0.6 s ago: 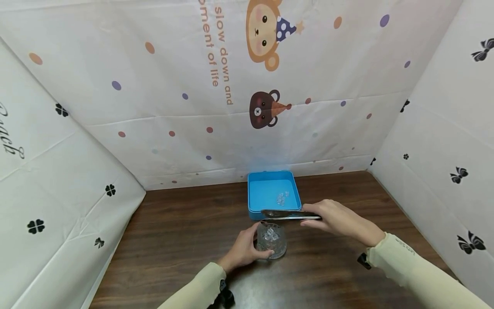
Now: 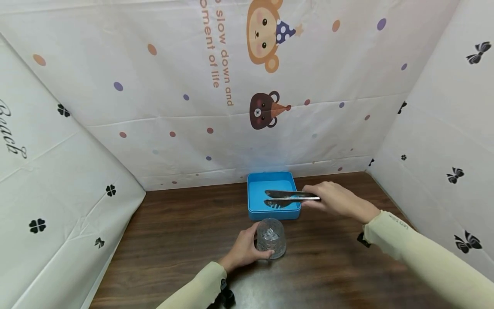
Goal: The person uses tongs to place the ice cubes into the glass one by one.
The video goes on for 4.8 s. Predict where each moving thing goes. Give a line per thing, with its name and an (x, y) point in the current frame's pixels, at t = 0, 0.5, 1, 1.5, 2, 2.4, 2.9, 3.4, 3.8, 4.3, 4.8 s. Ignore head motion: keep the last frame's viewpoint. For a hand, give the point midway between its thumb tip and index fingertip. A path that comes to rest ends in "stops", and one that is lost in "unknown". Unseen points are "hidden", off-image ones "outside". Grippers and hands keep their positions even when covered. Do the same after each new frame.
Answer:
metal tongs: (293, 197) (294, 178) (292, 175) (290, 182) (290, 188) (291, 190) (291, 189) (291, 189) (291, 189) (293, 177) (290, 174)
clear ice cube: (286, 194) (286, 194) (286, 194) (286, 194) (286, 194) (286, 194) (286, 194) (286, 194) (287, 193) (283, 182) (279, 178)
right hand: (305, 204) (303, 182) (301, 175) (301, 186) (301, 191) (303, 190) (301, 188) (301, 189) (301, 191) (300, 182) (299, 175)

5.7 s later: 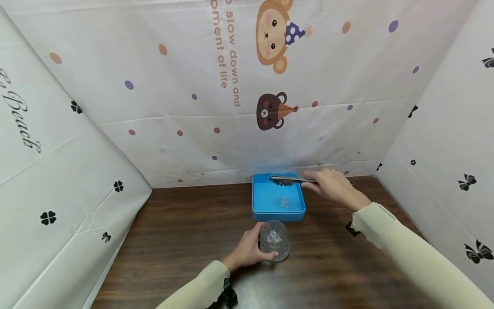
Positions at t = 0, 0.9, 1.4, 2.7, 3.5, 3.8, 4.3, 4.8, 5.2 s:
metal tongs: (295, 180) (297, 207) (296, 210) (298, 183) (297, 185) (296, 186) (296, 189) stops
clear ice cube: (281, 184) (277, 214) (275, 235) hidden hidden hidden hidden hidden hidden
right hand: (307, 186) (313, 215) (311, 219) (308, 185) (306, 187) (307, 191) stops

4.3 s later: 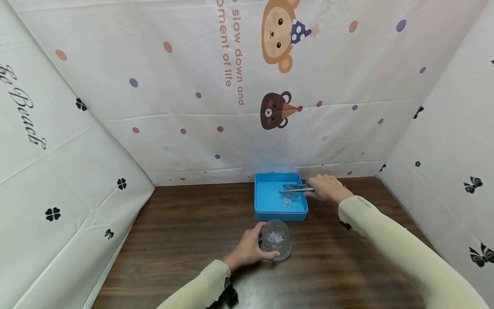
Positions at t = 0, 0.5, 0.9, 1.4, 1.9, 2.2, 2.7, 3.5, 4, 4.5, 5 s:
metal tongs: (299, 189) (299, 190) (299, 191) (299, 191) (299, 185) (299, 183) (301, 184) (300, 199) (301, 214) stops
clear ice cube: hidden (288, 198) (288, 198) (289, 198) (287, 192) (285, 187) (286, 188) (282, 204) (280, 219) (278, 221) (278, 223)
right hand: (311, 194) (310, 193) (310, 195) (310, 194) (311, 193) (308, 187) (311, 188) (316, 207) (315, 222) stops

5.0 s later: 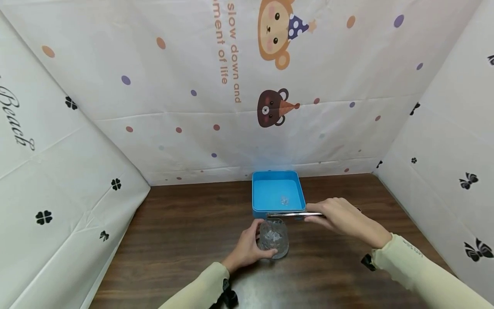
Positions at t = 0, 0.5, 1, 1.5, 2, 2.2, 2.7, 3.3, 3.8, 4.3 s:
metal tongs: (297, 215) (297, 214) (298, 207) (297, 187) (297, 180) (296, 179) (295, 182) (292, 186) stops
clear ice cube: (276, 221) (274, 236) hidden hidden hidden hidden hidden hidden hidden hidden
right hand: (311, 223) (312, 223) (309, 214) (307, 193) (306, 182) (306, 181) (301, 183) (300, 188) stops

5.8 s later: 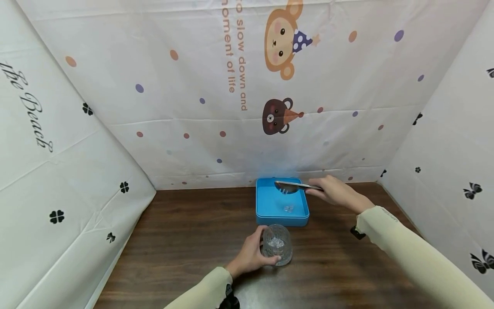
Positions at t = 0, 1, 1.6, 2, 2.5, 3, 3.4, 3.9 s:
metal tongs: (299, 185) (301, 196) (297, 218) (296, 221) (296, 218) (298, 216) (303, 199) (305, 193)
clear ice cube: (284, 191) (283, 200) (277, 223) (276, 227) (276, 242) hidden hidden hidden
right hand: (314, 195) (316, 205) (314, 227) (311, 230) (307, 227) (309, 223) (315, 208) (317, 202)

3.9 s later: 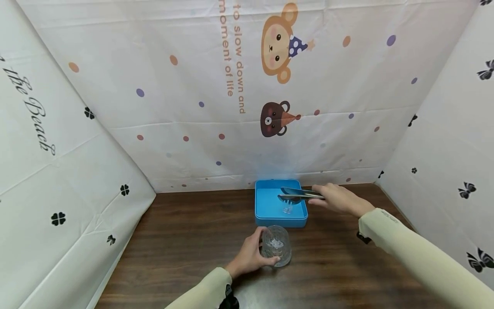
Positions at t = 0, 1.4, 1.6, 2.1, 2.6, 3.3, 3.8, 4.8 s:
metal tongs: (303, 194) (293, 198) (293, 199) (293, 200) (293, 201) (292, 193) (295, 187) (297, 191)
clear ice cube: (286, 210) (286, 210) (286, 210) (286, 210) (283, 207) (279, 199) (279, 191) (281, 196)
right hand: (315, 203) (300, 201) (301, 202) (300, 203) (300, 203) (302, 201) (309, 195) (311, 201)

